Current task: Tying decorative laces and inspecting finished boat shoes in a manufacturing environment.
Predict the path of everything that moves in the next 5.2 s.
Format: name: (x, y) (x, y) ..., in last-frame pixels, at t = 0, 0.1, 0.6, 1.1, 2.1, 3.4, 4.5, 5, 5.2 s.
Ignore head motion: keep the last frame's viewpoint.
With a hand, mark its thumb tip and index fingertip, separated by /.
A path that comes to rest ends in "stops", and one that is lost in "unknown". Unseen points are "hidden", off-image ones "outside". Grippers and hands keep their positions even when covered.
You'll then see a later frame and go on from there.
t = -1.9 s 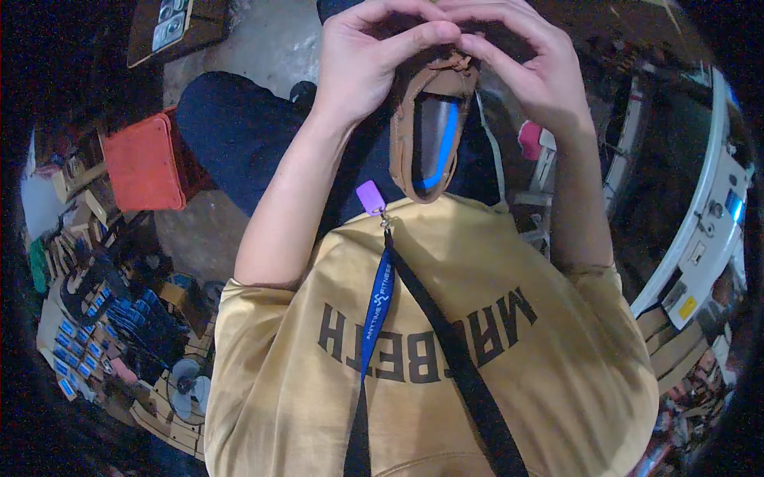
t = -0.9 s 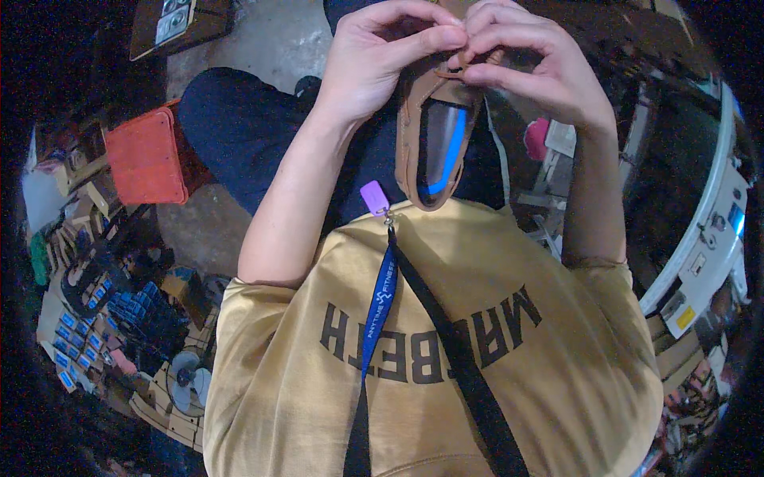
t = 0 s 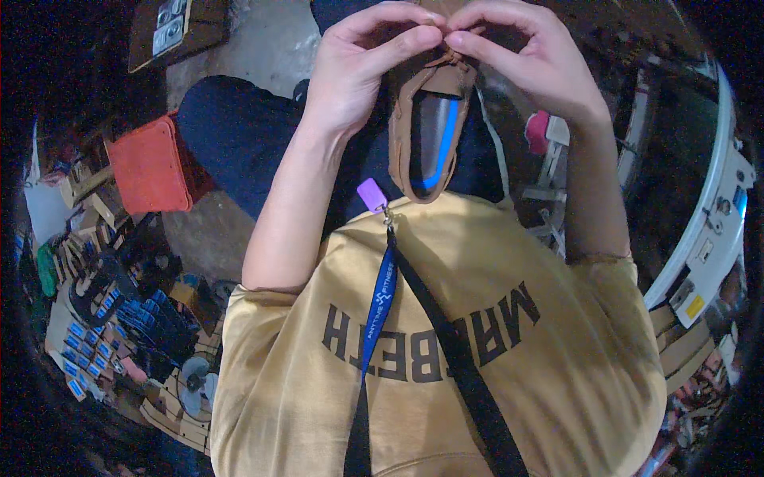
tan boat shoe with blue insole stripe: (437, 87) (438, 88) (443, 87) (446, 86) (463, 91) stops
left hand: (423, 31)/(430, 21) (430, 34)/(436, 22) (446, 40)/(449, 26) (451, 38)/(454, 29) (472, 38)/(471, 30) (468, 34)/(464, 26) (469, 30)/(458, 24) (455, 37)/outside (432, 30)/(401, 3)
right hand: (458, 37)/(458, 31) (462, 41)/(458, 30) (479, 58)/(477, 48) (481, 52)/(479, 42) (518, 51)/(531, 41) (496, 52)/(491, 39) (478, 51)/(482, 29) (486, 64)/(493, 33) (481, 61)/(496, 37)

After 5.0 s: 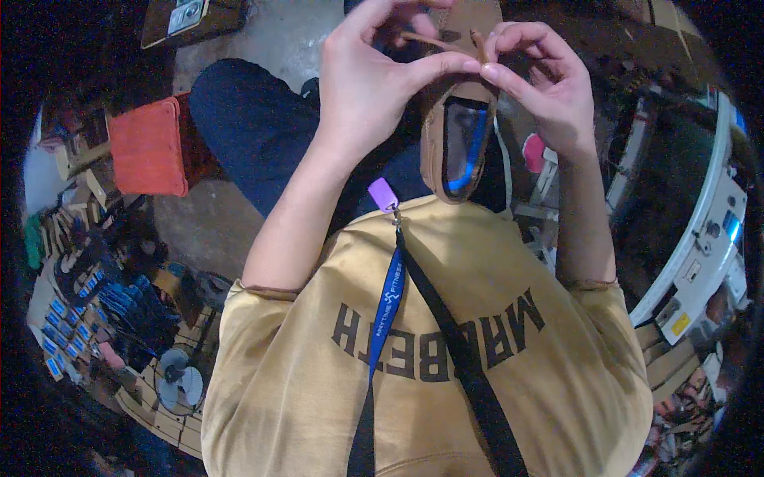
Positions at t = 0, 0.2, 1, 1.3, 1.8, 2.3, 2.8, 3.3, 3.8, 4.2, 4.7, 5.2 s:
tan boat shoe with blue insole stripe: (462, 92) (464, 92) (473, 98) (477, 103) stops
left hand: (463, 44)/outside (442, 37)/(417, 7) (465, 56)/(440, 31) (468, 49)/(452, 29) (473, 65)/(464, 42) (462, 54)/(445, 27) (475, 68)/(448, 37) (473, 61)/(456, 38) (474, 80)/(465, 54) (471, 84)/(467, 59) (475, 79)/(467, 42) (476, 70)/(466, 47)
right hand: (489, 74)/(499, 45) (485, 70)/(502, 49) (482, 64)/(488, 49) (493, 72)/(491, 55) (493, 73)/(490, 60) (490, 74)/(492, 58) (487, 76)/(490, 53) (489, 70)/(490, 54) (493, 91)/(490, 74) (494, 86)/(492, 72) (494, 81)/(496, 61) (488, 80)/(488, 62)

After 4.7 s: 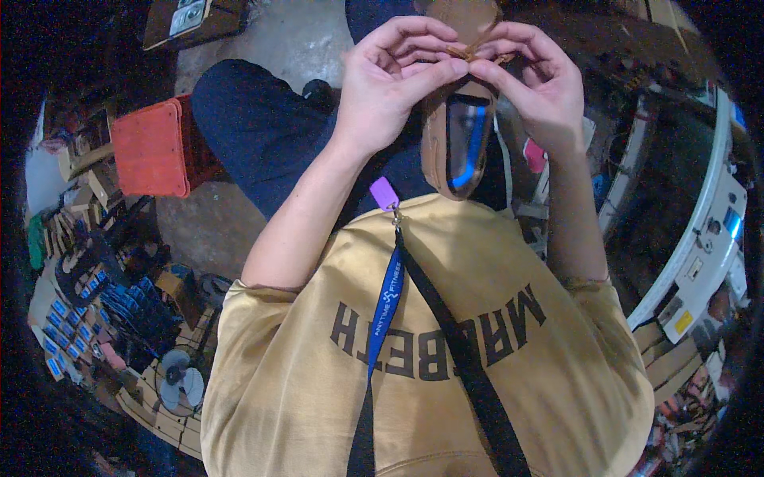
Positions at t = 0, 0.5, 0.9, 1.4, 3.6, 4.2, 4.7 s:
left hand: (459, 63)/(449, 28) (459, 53)/(447, 32) (456, 64)/(459, 35) (457, 54)/(434, 20) (452, 55)/(443, 19) (465, 66)/(445, 32) (448, 63)/(436, 31)

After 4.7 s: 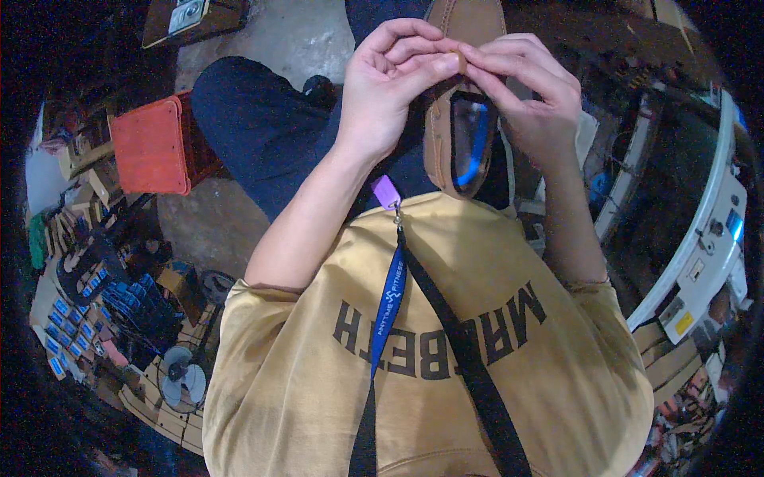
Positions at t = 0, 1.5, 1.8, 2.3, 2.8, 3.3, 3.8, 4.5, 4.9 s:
left hand: (448, 60)/(435, 28) (434, 69)/(444, 55) (425, 63)/(427, 55) (456, 67)/(430, 49) (438, 52)/(424, 27) (476, 55)/(463, 30) (457, 49)/(448, 28) (446, 43)/(457, 29) (461, 47)/(461, 30)
right hand: (474, 68)/(472, 52) (460, 77)/(463, 60) (450, 80)/(451, 63) (470, 72)/(480, 58) (453, 70)/(462, 44) (482, 68)/(490, 51) (468, 65)/(479, 48) (482, 46)/(479, 31) (483, 37)/(487, 25)

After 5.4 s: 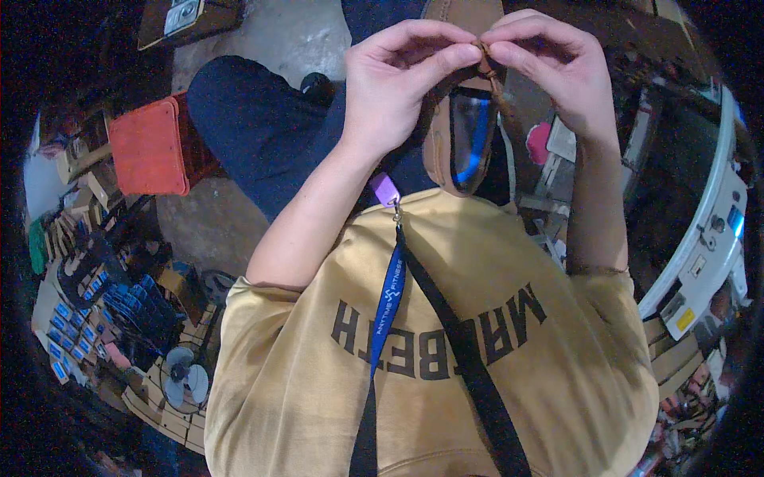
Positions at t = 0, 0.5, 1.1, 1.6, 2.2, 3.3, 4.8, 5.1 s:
tan boat shoe with blue insole stripe: (466, 85) (456, 80) (455, 80) (456, 81) (456, 81) (455, 81) (437, 81) (435, 78)
left hand: (467, 52)/(465, 35) (447, 46)/(443, 31) (453, 50)/(448, 38) (455, 56)/(449, 47) (456, 62)/(447, 49) (456, 63)/(448, 48) (441, 72)/(445, 57) (435, 56)/(438, 41)
right hand: (501, 45)/(494, 35) (480, 54)/(475, 42) (478, 44)/(471, 32) (478, 57)/(469, 41) (479, 58)/(472, 36) (477, 56)/(479, 45) (465, 72)/(468, 69) (456, 56)/(458, 52)

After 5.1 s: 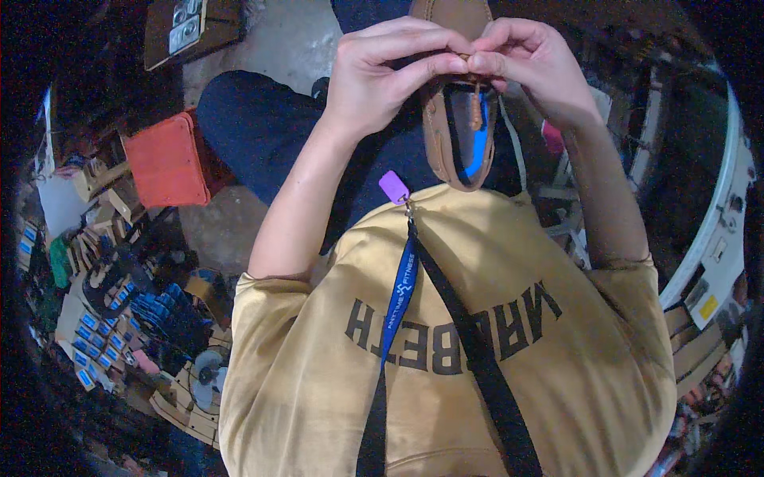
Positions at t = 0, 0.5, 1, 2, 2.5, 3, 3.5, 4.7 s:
tan boat shoe with blue insole stripe: (457, 82) (460, 74) (450, 74) (422, 70) (418, 52) (362, 50) (375, 40) (389, 30)
left hand: (456, 60)/(458, 46) (385, 13)/(379, 6) (441, 53)/(442, 35) (402, 51)/(401, 41) (357, 32)/(351, 12) (390, 94)/(334, 36) (377, 76)/(356, 30) (365, 60)/(364, 21)
right hand: (477, 59)/(477, 54) (556, 61)/(526, 46) (473, 59)/(480, 39) (448, 72)/(435, 46) (453, 80)/(453, 25) (396, 94)/(405, 39) (405, 95)/(414, 37) (409, 100)/(428, 38)

